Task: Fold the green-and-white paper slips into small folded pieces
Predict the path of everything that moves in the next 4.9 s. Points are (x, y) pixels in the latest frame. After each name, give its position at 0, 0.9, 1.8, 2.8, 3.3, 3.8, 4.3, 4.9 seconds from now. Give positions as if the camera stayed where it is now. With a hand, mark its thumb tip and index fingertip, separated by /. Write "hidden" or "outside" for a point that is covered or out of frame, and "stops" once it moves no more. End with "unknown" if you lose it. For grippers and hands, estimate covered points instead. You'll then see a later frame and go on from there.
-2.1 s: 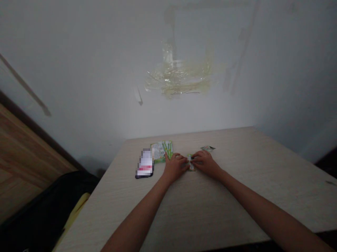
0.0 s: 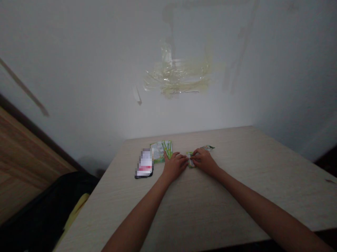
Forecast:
right hand: (193, 160)/(191, 160) (192, 165)/(191, 166) (193, 164)/(191, 164) (193, 167)/(192, 170) (193, 163)/(188, 162) stops

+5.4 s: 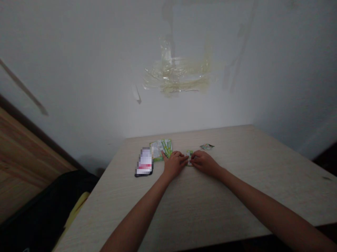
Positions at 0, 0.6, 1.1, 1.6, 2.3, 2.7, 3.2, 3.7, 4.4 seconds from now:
right hand: (192, 163)/(190, 164) (193, 167)/(191, 169) (193, 164)/(191, 165) (192, 164)/(189, 163) (192, 159)/(190, 158) (191, 155)/(190, 154) (191, 157)/(189, 156) (191, 156)/(189, 154) (192, 153)/(190, 152)

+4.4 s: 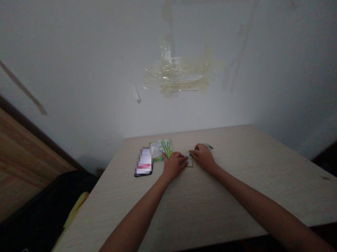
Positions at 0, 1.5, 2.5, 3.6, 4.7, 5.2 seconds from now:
small green-and-white folded paper slip: (189, 159) (187, 159) (186, 159) (188, 149) (187, 154) (187, 157)
left hand: (187, 163)/(188, 158) (187, 162)/(187, 157) (185, 162)/(185, 155) (180, 156)/(179, 149) (182, 158)/(183, 155) (184, 161)/(184, 155)
right hand: (191, 153)/(190, 152) (192, 155)/(189, 152) (192, 155)/(191, 152) (197, 150)/(197, 151) (192, 160)/(187, 160) (193, 157)/(190, 153)

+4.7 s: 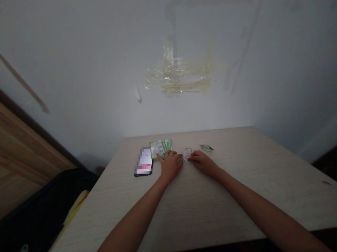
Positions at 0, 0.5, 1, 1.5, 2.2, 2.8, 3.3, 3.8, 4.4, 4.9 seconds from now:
right hand: (192, 161)/(187, 160) (193, 158)/(190, 153) (193, 160)/(190, 159) (193, 159)/(191, 158) (193, 161)/(187, 161) stops

